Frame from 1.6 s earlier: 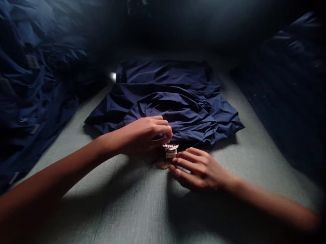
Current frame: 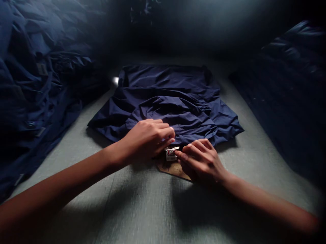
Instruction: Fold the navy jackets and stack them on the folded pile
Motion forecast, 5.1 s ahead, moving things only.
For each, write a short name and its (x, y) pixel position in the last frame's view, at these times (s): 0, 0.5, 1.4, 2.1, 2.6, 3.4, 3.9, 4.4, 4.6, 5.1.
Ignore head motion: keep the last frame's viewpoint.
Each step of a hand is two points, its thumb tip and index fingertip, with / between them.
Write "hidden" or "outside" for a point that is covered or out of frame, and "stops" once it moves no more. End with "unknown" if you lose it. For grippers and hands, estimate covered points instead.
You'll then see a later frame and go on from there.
left hand: (174, 142)/(170, 141) (171, 144)/(166, 144) (169, 142)/(178, 134) (167, 150)/(169, 152) (164, 158)/(159, 161) (164, 168)/(165, 163) (168, 177)/(169, 172) (170, 195)/(172, 197) (170, 213)/(174, 208) (148, 141)/(153, 124)
right hand: (182, 158)/(176, 154) (181, 159)/(175, 156) (175, 157)/(171, 143) (180, 155)/(178, 155) (184, 176)/(178, 161) (195, 167)/(187, 164) (182, 187)/(179, 167) (180, 175)/(186, 177) (183, 169)/(191, 176) (196, 130)/(190, 119)

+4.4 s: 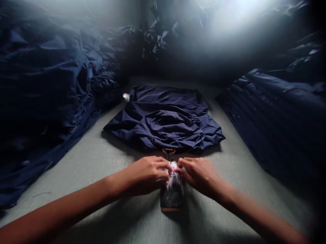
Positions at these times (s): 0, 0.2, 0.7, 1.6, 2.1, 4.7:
navy jacket with hang tag: (165, 120) (164, 120) (166, 121) (170, 135) (168, 137) (170, 128)
left hand: (168, 181)/(169, 184) (168, 193)/(171, 190) (152, 143)/(155, 131) (168, 141)/(170, 125) (166, 151)/(173, 133) (133, 74)/(133, 72)
right hand: (176, 169)/(181, 172) (179, 163)/(184, 169) (190, 137)/(185, 128) (188, 132)/(182, 126) (183, 143)/(178, 131) (216, 83)/(218, 81)

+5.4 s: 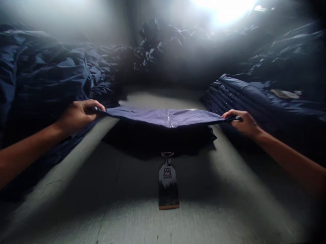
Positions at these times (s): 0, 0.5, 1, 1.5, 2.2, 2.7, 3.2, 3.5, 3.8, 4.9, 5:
navy jacket with hang tag: (166, 127) (166, 130) (167, 133) (165, 132) (165, 137) (166, 137) (165, 138) (164, 137) (164, 137) (168, 138) (167, 137)
left hand: (105, 110)/(103, 112) (103, 136)/(101, 136) (104, 154)/(111, 147) (154, 129)/(158, 122) stops
right hand: (230, 122)/(224, 118) (231, 139)/(225, 136) (226, 151)/(220, 138) (186, 129)/(181, 121) (189, 130)/(185, 123) stops

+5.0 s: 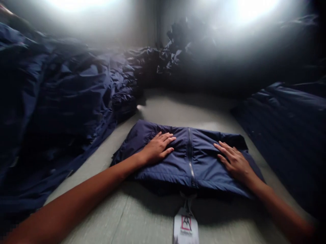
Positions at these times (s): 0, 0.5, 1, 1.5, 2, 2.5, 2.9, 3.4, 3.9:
left hand: (174, 150)/(177, 140) (174, 149)/(177, 140) (156, 159)/(161, 150) (145, 177)/(156, 168) (151, 178)/(161, 166) (147, 176)/(160, 165) (145, 176)/(160, 165) (143, 175)/(160, 164) (147, 165)/(158, 162)
right hand: (220, 156)/(214, 145) (219, 156)/(214, 145) (234, 169)/(228, 156) (233, 203)/(225, 180) (232, 189)/(218, 173) (225, 192)/(223, 170) (224, 195)/(224, 171) (231, 189)/(221, 176) (235, 186)/(220, 177)

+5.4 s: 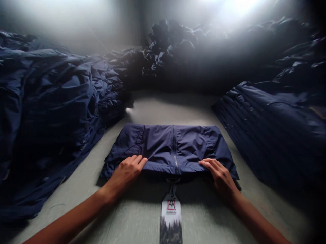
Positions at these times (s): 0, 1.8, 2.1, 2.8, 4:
navy jacket with hang tag: (172, 150) (171, 179) (172, 176) (170, 180) (170, 175)
left hand: (136, 166)/(146, 161) (135, 146)/(147, 144) unknown
right hand: (210, 172)/(199, 164) (205, 149)/(200, 147) (198, 145)/(191, 142) (189, 142)/(184, 140) (186, 146)/(182, 145)

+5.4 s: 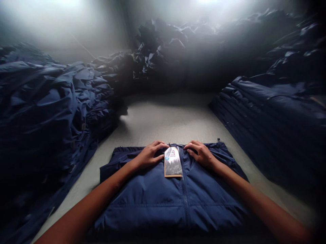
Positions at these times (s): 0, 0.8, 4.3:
navy jacket with hang tag: (174, 190) (177, 189) outside
left hand: (165, 157)/(170, 148) (142, 160)/(145, 148) unknown
right hand: (188, 150)/(184, 150) (204, 161)/(199, 148) outside

